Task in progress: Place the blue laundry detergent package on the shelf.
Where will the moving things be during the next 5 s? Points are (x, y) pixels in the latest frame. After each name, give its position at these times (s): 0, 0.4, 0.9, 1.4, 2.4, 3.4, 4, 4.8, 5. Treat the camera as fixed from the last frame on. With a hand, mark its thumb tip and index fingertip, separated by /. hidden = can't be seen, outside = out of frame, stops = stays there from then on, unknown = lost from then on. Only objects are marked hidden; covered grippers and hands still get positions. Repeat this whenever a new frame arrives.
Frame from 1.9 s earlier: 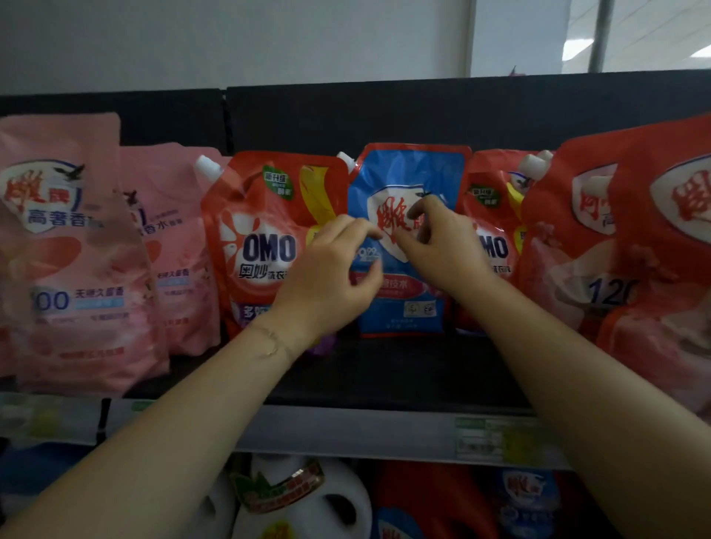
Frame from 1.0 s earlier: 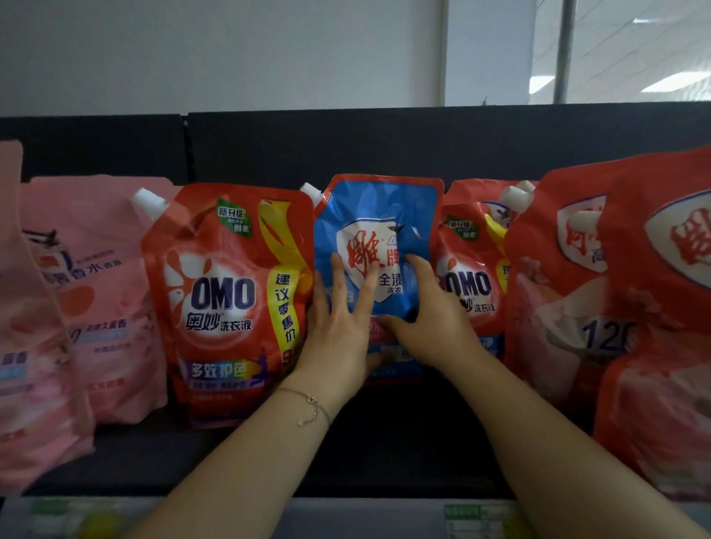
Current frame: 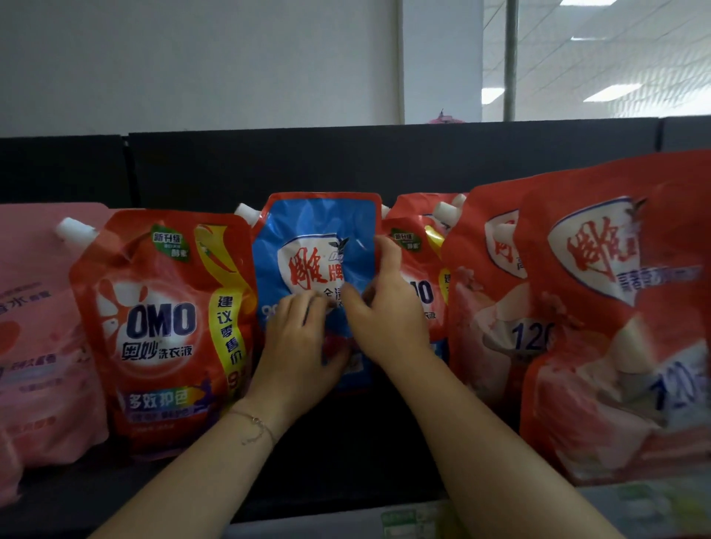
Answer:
red OMO pouch with blue label: (420, 283) (420, 283) (414, 280) (418, 287) (433, 298) (434, 293) (365, 324) (253, 344) (224, 347)
left hand: (352, 340)/(334, 302) (441, 315)/(447, 288) (425, 300)/(412, 286) (439, 329)/(401, 297) (454, 303)/(429, 337) (414, 263)/(399, 266) (351, 301)/(339, 296) (237, 441)/(233, 374) (190, 446)/(183, 384)
right hand: (344, 282)/(371, 235) (423, 264)/(420, 254) (425, 278)/(424, 261) (458, 301)/(450, 264) (476, 259)/(480, 266) (499, 241)/(496, 230) (409, 386)/(380, 337) (266, 410)/(266, 366) (238, 424)/(245, 378)

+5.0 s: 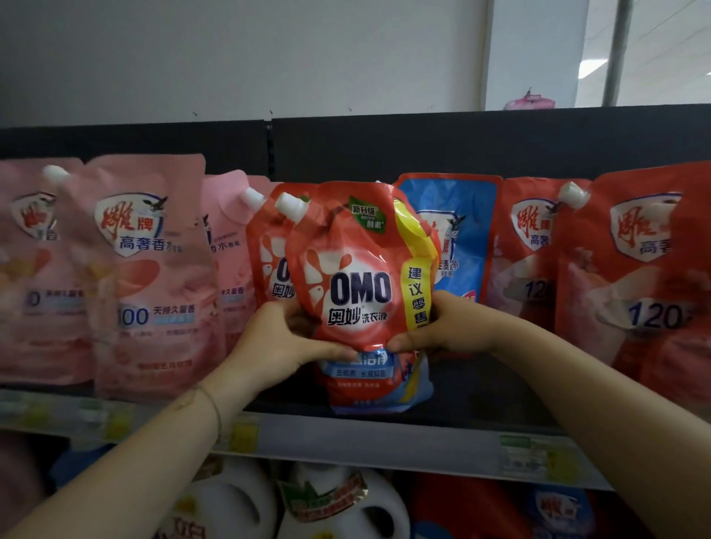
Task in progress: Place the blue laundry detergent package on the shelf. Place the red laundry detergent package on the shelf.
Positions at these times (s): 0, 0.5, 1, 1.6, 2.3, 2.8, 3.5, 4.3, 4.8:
red OMO pouch with blue label: (362, 296) (320, 296) (294, 291) (304, 285) (280, 295) stops
red Diao 120 detergent pouch: (527, 256) (527, 256) (527, 256) (527, 256) (527, 256) (518, 259) (527, 269) (523, 266) (545, 257)
left hand: (357, 359)/(343, 316) (294, 341)/(274, 305) (278, 350)/(234, 299) (329, 343)/(289, 262) (524, 363)/(516, 334) (580, 296)/(570, 283) (488, 291)/(490, 294) (510, 286)/(479, 280) (596, 296)/(587, 291)
right hand: (389, 349)/(378, 321) (336, 345)/(333, 310) (301, 339)/(335, 305) (316, 328)/(353, 306) (514, 350)/(520, 340) (595, 306)/(659, 262) (535, 299)/(578, 265) (558, 309)/(588, 270) (620, 322)/(594, 305)

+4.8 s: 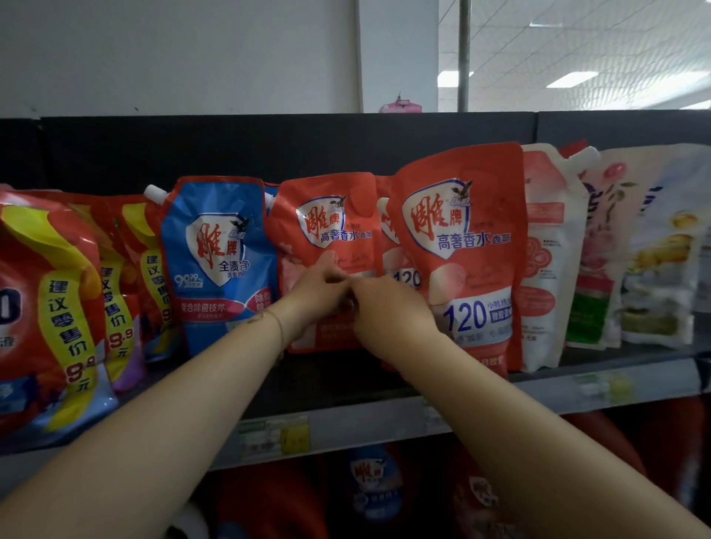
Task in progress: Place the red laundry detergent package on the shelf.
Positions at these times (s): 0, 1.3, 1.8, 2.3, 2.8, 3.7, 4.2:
red Diao 120 detergent pouch: (461, 261) (334, 268) (317, 265) (316, 264) stops
red Diao 120 detergent pouch: (391, 256) (391, 256) (391, 256) (391, 256) (391, 256) (408, 250) (426, 255)
left hand: (356, 280)/(356, 277) (269, 257)/(262, 262) (325, 344)/(300, 254) (315, 352)/(308, 288) (423, 323)/(411, 299) (395, 290)/(392, 291) (446, 297)/(445, 289)
right hand: (358, 302)/(348, 289) (360, 347)/(355, 275) (317, 357)/(318, 267) (329, 353)/(317, 279) (432, 338)/(415, 309) (449, 327)/(440, 307) (468, 321)/(456, 303)

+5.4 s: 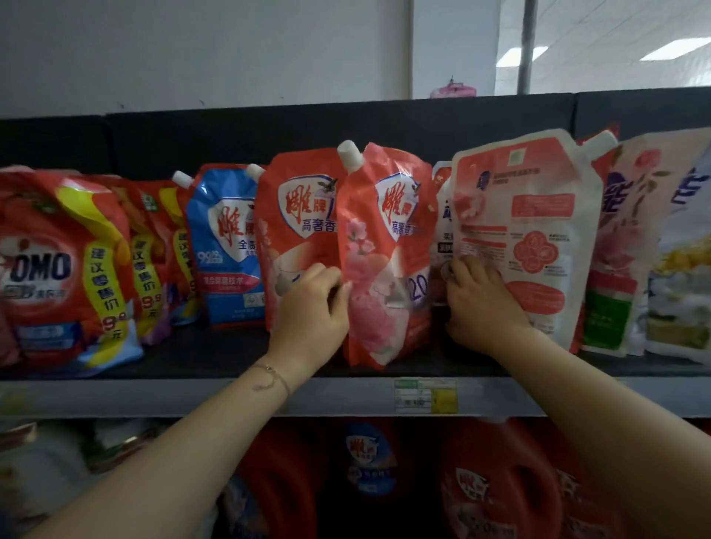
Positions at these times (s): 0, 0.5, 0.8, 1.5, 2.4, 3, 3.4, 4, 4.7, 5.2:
red Diao 120 detergent pouch: (384, 256) (361, 258) (328, 257) (307, 258) (333, 254) stops
white and pink Chaoneng detergent pouch: (522, 242) (522, 242) (522, 242) (522, 242) (522, 242) (522, 242) (513, 248) (497, 243) (437, 252) (430, 252)
blue Diao detergent pouch: hidden hidden hidden hidden hidden hidden hidden hidden (505, 228) (491, 236)
left hand: (347, 280)/(341, 300) (291, 278)/(289, 293) (259, 279)/(258, 296) (235, 248)/(270, 260) (266, 246)/(291, 260) (327, 287)/(314, 281) (463, 332)/(452, 311) (542, 299)/(484, 282) (425, 315)/(441, 279) (454, 308)/(404, 284)
right hand: (446, 316)/(444, 273) (393, 328)/(385, 272) (339, 307)/(351, 275) (270, 304)/(359, 244) (308, 301)/(371, 245) (367, 300)/(406, 323) (484, 317)/(505, 332) (534, 315)/(555, 328) (500, 278)/(512, 252) (489, 263)/(494, 250)

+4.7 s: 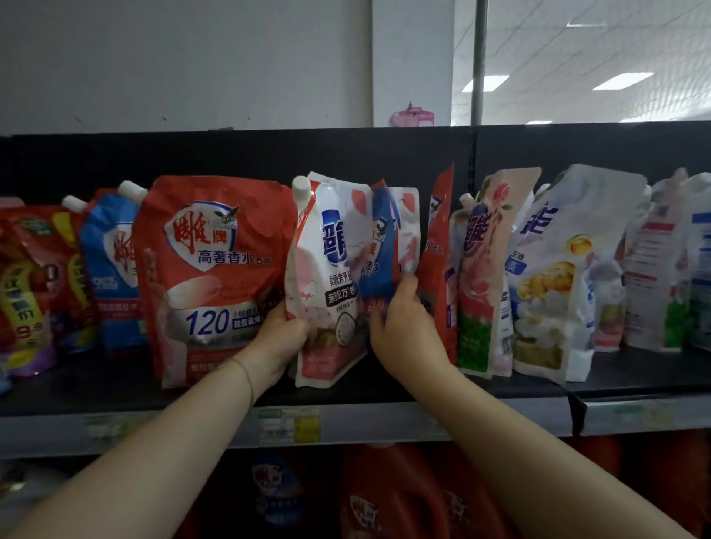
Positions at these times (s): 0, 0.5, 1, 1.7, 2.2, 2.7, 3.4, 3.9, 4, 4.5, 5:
blue Diao detergent pouch: (382, 256) (379, 262) (360, 248) (381, 238) (300, 231) (101, 248) (108, 291) (105, 287) (110, 286) (111, 283) (111, 279)
left hand: (307, 342)/(328, 305) (338, 333)/(296, 309) (333, 311)/(338, 305) (346, 291)/(370, 315) (217, 274)/(266, 277) outside/(5, 285) (45, 306)/(23, 300) (47, 332)/(27, 321) (63, 343)/(34, 322) (80, 354)/(63, 329) (95, 351)/(41, 294)
right hand: (376, 304)/(392, 278) (373, 288)/(382, 275) (344, 240)/(351, 253) (379, 217)/(391, 240) (309, 211)/(318, 235) (106, 250)/(132, 260) (62, 340)/(121, 293) (88, 351)/(98, 289) (107, 352)/(109, 288) (99, 355)/(121, 298) (103, 353)/(75, 291)

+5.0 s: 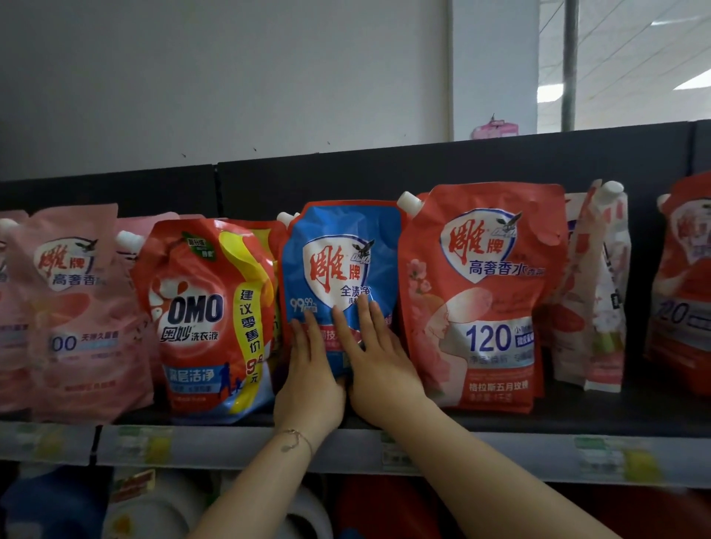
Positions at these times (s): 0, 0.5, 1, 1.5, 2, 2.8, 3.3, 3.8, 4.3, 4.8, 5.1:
white and pink Chaoneng detergent pouch: (593, 287) (593, 287) (593, 287) (616, 281) (605, 279) (595, 270) (590, 269) (660, 271) stops
red Diao 120 detergent pouch: (683, 283) (683, 283) (683, 283) (683, 283) (683, 283) (683, 283) (683, 283) (683, 283) (686, 270) (676, 280) (661, 283)
left hand: (343, 364)/(302, 305) (337, 364)/(303, 317) (479, 333)/(478, 316) (612, 339)/(571, 316) (555, 304)/(558, 303) (532, 288)/(534, 287) (549, 308)/(523, 313) (627, 303)/(612, 301) outside outside/(700, 318) (657, 286)/(668, 310)
right hand: (348, 366)/(338, 302) (341, 365)/(337, 309) (484, 333)/(486, 330) (634, 334)/(631, 310) (604, 366)/(588, 303) (583, 357)/(597, 289) (567, 352)/(575, 289) (670, 324)/(681, 328) outside outside outside

